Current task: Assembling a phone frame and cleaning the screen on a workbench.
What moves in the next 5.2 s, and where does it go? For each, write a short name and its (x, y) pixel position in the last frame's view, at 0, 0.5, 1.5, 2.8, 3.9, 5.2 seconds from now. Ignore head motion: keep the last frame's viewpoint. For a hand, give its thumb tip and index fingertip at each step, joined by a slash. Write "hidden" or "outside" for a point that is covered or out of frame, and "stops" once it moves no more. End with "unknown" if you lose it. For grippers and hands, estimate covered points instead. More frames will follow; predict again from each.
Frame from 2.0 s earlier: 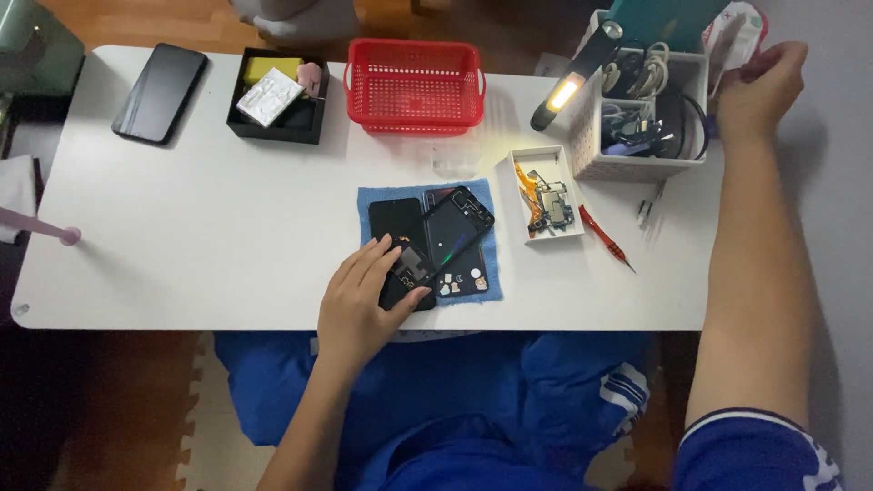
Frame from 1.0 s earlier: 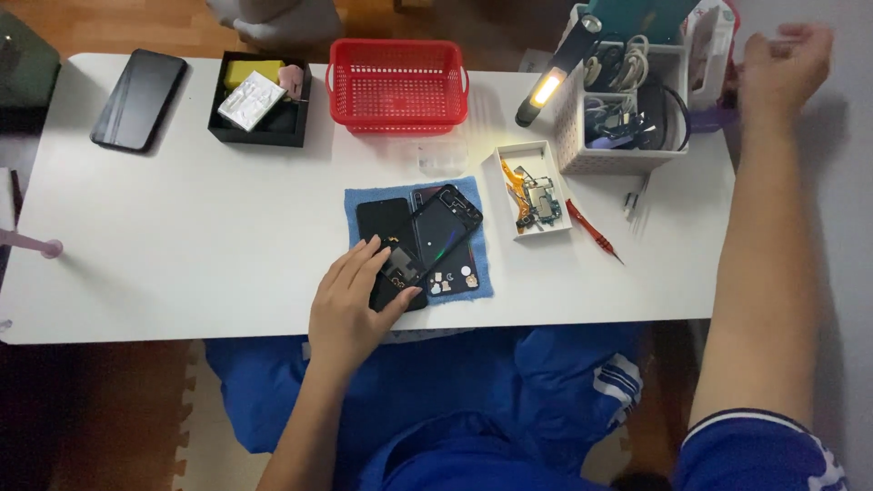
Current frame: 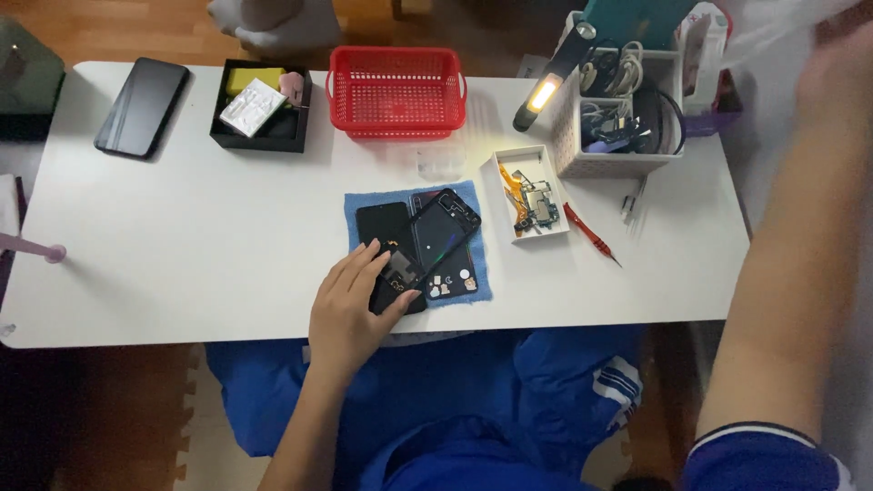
white cleaning wipe: (777, 27) (715, 78) (532, 243) (424, 304) (417, 286) (415, 298)
left hand: (414, 293)/(387, 256) (416, 292)/(388, 256) (501, 334)/(464, 254) (388, 279)/(394, 270) (387, 297)/(371, 267) (379, 282)/(361, 256)
right hand: outside (698, 56)/(740, 35) (621, 212)/(594, 158) (476, 298)/(459, 245) (454, 277)/(455, 276) (455, 265)/(449, 257)

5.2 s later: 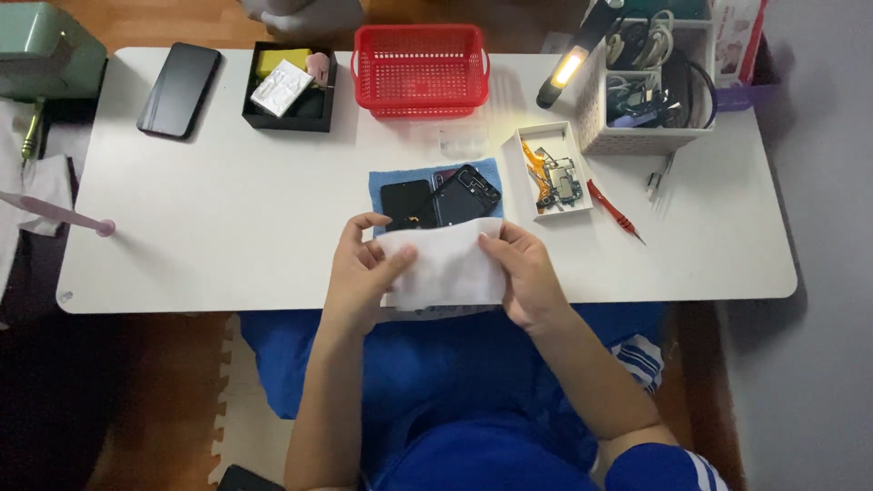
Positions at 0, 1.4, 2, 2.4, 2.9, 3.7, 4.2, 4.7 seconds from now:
white cleaning wipe: (442, 266) (457, 229) (452, 218) (462, 234) (472, 280) (405, 251) (448, 208) (400, 247)
black phone mid-frame: (454, 203) (454, 203) (454, 203) (454, 203) (454, 203) (427, 223) (420, 227) (426, 216)
left hand: (408, 248)/(390, 225) (438, 246)/(390, 201) (456, 249)/(415, 200) (451, 253)/(428, 207) (450, 267)/(441, 264) (421, 275)/(413, 271) (419, 275)/(406, 276) (412, 270)/(402, 296)
right hand: (480, 235)/(474, 228) (475, 224)/(462, 252) (469, 238)/(443, 248) (485, 235)/(468, 233) (475, 259)/(476, 261) (414, 275)/(387, 251) (455, 241)/(448, 201) (412, 280)/(393, 256)

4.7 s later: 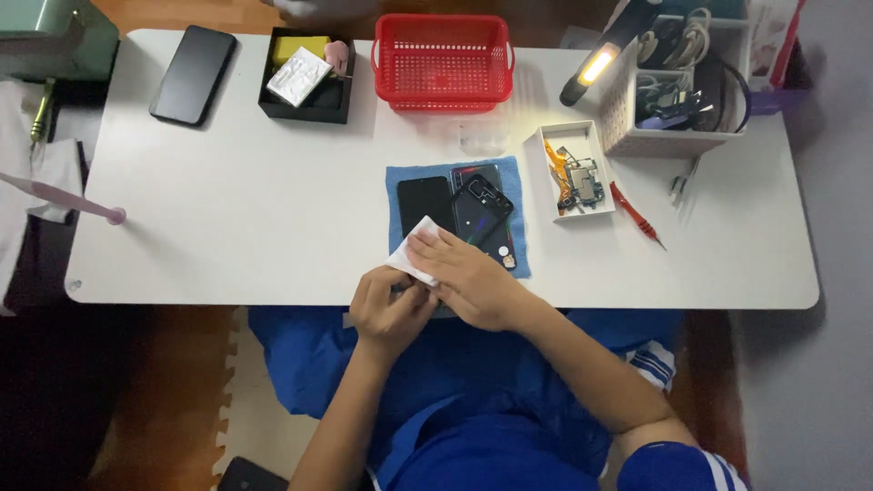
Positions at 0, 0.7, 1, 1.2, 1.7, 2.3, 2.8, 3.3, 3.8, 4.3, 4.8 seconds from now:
white cleaning wipe: (419, 250) (573, 221) (478, 249) (484, 228) (473, 200) (593, 170) (486, 224) (532, 238) (528, 267) (568, 205) (484, 256)
black phone mid-frame: (460, 226) (456, 233) (458, 232) (459, 235) (453, 238) (455, 261) (443, 263) (446, 257) (343, 249) (288, 227) (288, 227)
left hand: (431, 273)/(419, 300) (442, 282)/(429, 285) (445, 284)/(433, 287) (444, 285)/(432, 288) (444, 290)/(438, 285) (413, 293)/(402, 285) (380, 261)/(380, 247) (387, 262)/(373, 242) (281, 266)/(267, 254) (460, 301)/(457, 284) (456, 293)/(459, 278)
right hand: (430, 284)/(411, 258) (585, 229)/(585, 209) (478, 276)/(463, 248) (499, 248)/(481, 235) (479, 230)/(461, 204) (622, 172)/(598, 168) (489, 261)/(483, 221) (556, 250)/(549, 251) (552, 268)/(541, 242) (581, 198)/(569, 232) (462, 301)/(468, 257)

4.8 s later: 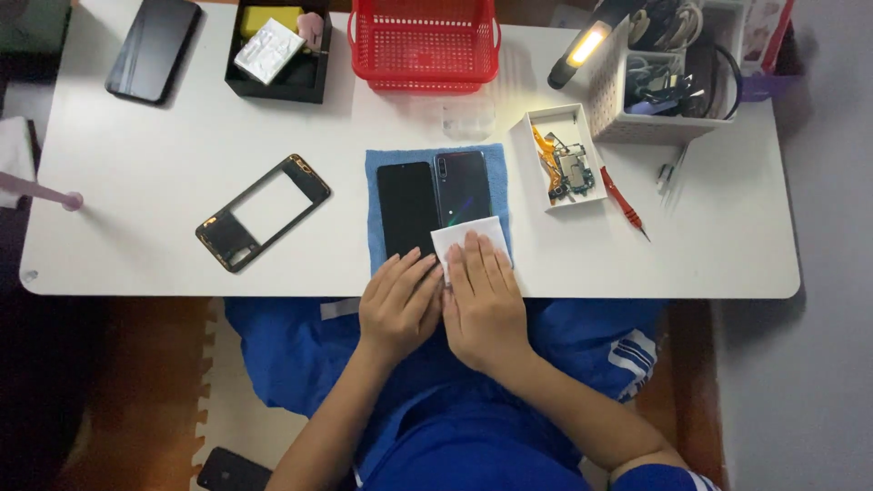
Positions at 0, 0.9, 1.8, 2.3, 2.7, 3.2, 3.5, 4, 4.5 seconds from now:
white cleaning wipe: (469, 247) (474, 245) (458, 167) (464, 244) (448, 170) (464, 188) (447, 169) (389, 191) (396, 219)
black phone screen: (408, 215) (408, 215) (408, 215) (408, 215) (408, 215) (408, 215) (408, 215) (392, 248) (388, 230)
left hand: (440, 285)/(443, 270) (434, 285)/(437, 272) (435, 285)/(437, 276) (432, 283)/(435, 276) (433, 281)/(434, 280) (434, 282)/(435, 282) (437, 286)/(437, 282) (429, 298)/(432, 282) (413, 328)/(408, 308)
right hand: (446, 293)/(452, 248) (440, 296)/(459, 241) (418, 220)/(432, 168) (441, 309)/(446, 250) (411, 232)/(429, 176) (426, 243)/(447, 194) (424, 185)/(436, 185) (377, 239)/(379, 186) (363, 276)/(386, 213)

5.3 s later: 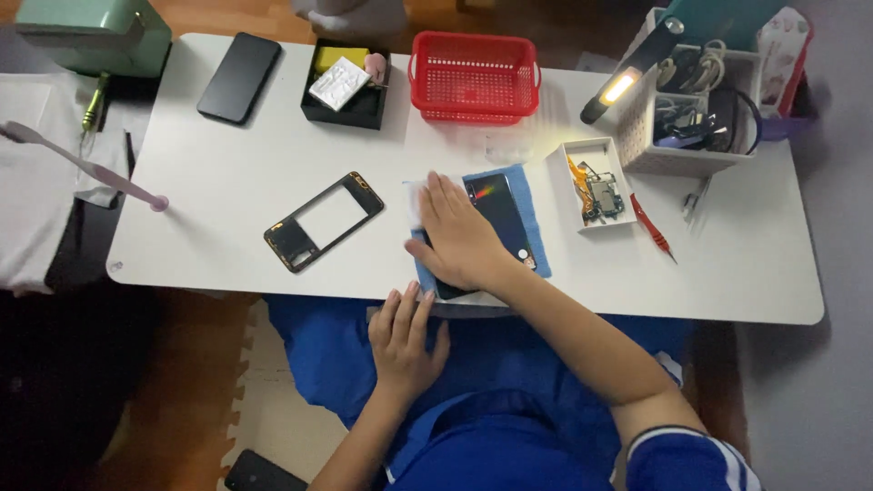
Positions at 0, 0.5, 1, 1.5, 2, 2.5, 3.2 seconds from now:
white cleaning wipe: (428, 203) (458, 255) (451, 283) (422, 224) (435, 213) (459, 251) (444, 235)
right hand: (406, 253)/(424, 197) (430, 311)/(449, 250) (425, 346)/(440, 279) (394, 275)/(409, 222) (406, 275)/(424, 219) (431, 311)/(448, 254) (421, 291)/(429, 240)

